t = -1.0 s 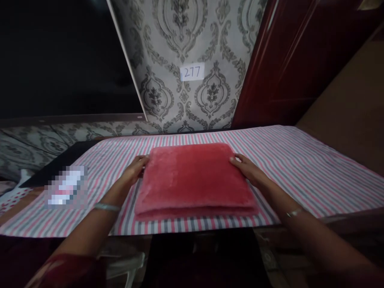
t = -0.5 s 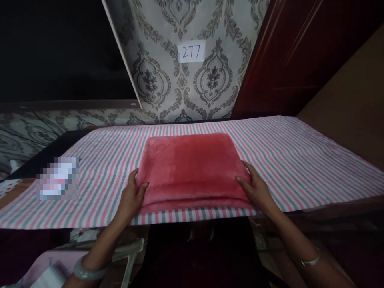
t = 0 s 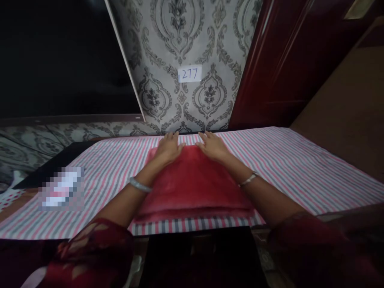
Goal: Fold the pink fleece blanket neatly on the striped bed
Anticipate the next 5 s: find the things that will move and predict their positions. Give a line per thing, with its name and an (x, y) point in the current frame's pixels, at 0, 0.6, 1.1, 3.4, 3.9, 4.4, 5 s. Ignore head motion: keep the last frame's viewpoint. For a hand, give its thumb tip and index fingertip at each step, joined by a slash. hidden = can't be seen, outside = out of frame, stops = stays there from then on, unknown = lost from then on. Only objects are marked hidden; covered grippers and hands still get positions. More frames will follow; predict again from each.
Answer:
pink fleece blanket: (192, 179) (192, 179) (192, 179) (190, 179) (187, 177) (180, 160) (183, 159)
left hand: (182, 146)/(176, 135) (182, 157)/(176, 149) (178, 157)/(174, 149) (147, 179)/(145, 174) (149, 167)/(147, 160) (150, 156)/(144, 152) (151, 166)/(147, 159)
right hand: (199, 145)/(201, 135) (199, 154)/(202, 147) (200, 155)/(202, 147) (233, 176)/(231, 169) (229, 166)/(223, 156) (214, 154)/(217, 146) (216, 161)/(220, 149)

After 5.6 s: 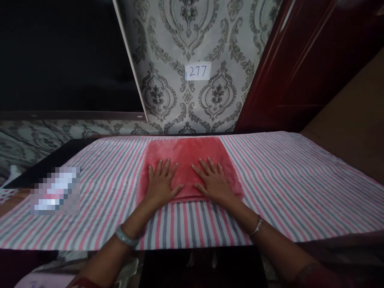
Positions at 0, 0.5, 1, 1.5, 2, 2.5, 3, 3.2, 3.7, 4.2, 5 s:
pink fleece blanket: (187, 166) (187, 166) (187, 166) (187, 168) (188, 168) (188, 169) (188, 169) (188, 169) (186, 170) (184, 168) (196, 186)
left hand: (183, 183)/(178, 163) (182, 185)/(178, 165) (163, 187)/(158, 171) (143, 183)/(139, 175) (150, 184)/(141, 172) (169, 195)/(165, 175) (192, 211)/(190, 188) (178, 207)/(179, 187) (141, 190)/(138, 178) (145, 172)/(141, 168) (140, 187)/(136, 176)
right hand: (193, 183)/(191, 166) (193, 184)/(191, 167) (213, 186)/(212, 170) (232, 178)/(233, 167) (229, 178)/(233, 166) (214, 190)/(215, 170) (194, 207)/(190, 187) (202, 206)/(197, 186) (239, 186)/(236, 174) (232, 170)/(230, 168) (234, 184)/(236, 174)

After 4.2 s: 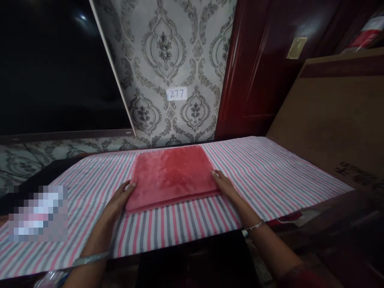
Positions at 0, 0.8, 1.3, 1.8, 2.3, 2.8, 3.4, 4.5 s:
pink fleece blanket: (172, 175) (183, 190) (187, 187) (183, 189) (176, 191) (176, 191) (176, 191) (174, 185)
left hand: (136, 182)/(132, 180) (131, 195)/(127, 188) (136, 181)/(128, 175) (139, 177)/(129, 168) (159, 167)/(153, 163) (157, 166)/(152, 161) (156, 166)/(152, 161) (136, 190)/(128, 182)
right hand: (211, 172)/(211, 171) (213, 183)/(216, 175) (205, 171)/(210, 164) unknown

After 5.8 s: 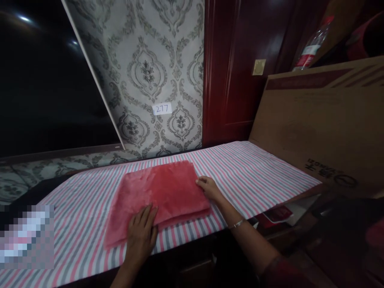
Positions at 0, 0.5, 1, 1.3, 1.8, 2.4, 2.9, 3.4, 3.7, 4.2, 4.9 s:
pink fleece blanket: (158, 195) (158, 198) (165, 199) (169, 200) (166, 202) (168, 202) (163, 199) (160, 195) stops
left hand: (152, 223)/(157, 208) (150, 225)/(156, 207) (149, 230)/(157, 210) (150, 235)/(157, 213) (125, 175)/(121, 177) (125, 178)/(122, 182) (124, 175)/(123, 182) (124, 197)/(119, 208) (118, 209)/(117, 219) (113, 225)/(110, 232) (113, 236)/(112, 234)
right hand: (195, 181)/(195, 184) (184, 164)/(184, 165) unknown

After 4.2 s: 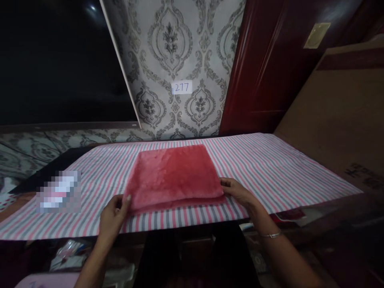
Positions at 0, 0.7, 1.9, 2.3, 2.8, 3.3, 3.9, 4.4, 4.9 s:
left hand: (130, 197)/(127, 201) (129, 206)/(128, 204) (157, 158)/(154, 150) (147, 163)/(147, 158) (134, 202)/(128, 202) (131, 203)/(129, 208) (129, 206)/(123, 211) (114, 208)/(118, 211) (130, 202)/(128, 208)
right hand: (215, 188)/(211, 185) (219, 191)/(218, 191) (198, 149)/(202, 148) (211, 158)/(213, 155) (217, 190)/(219, 192) (219, 196)/(219, 193) (216, 193)/(212, 189) (220, 191)/(219, 194) (215, 195)/(216, 192)

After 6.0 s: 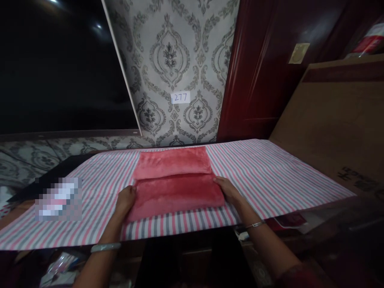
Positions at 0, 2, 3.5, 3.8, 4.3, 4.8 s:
right hand: (212, 179)/(209, 183) (205, 170)/(207, 162) (216, 191)/(215, 194) (216, 194)/(218, 195) (211, 208)/(207, 192) (203, 161)/(204, 151)

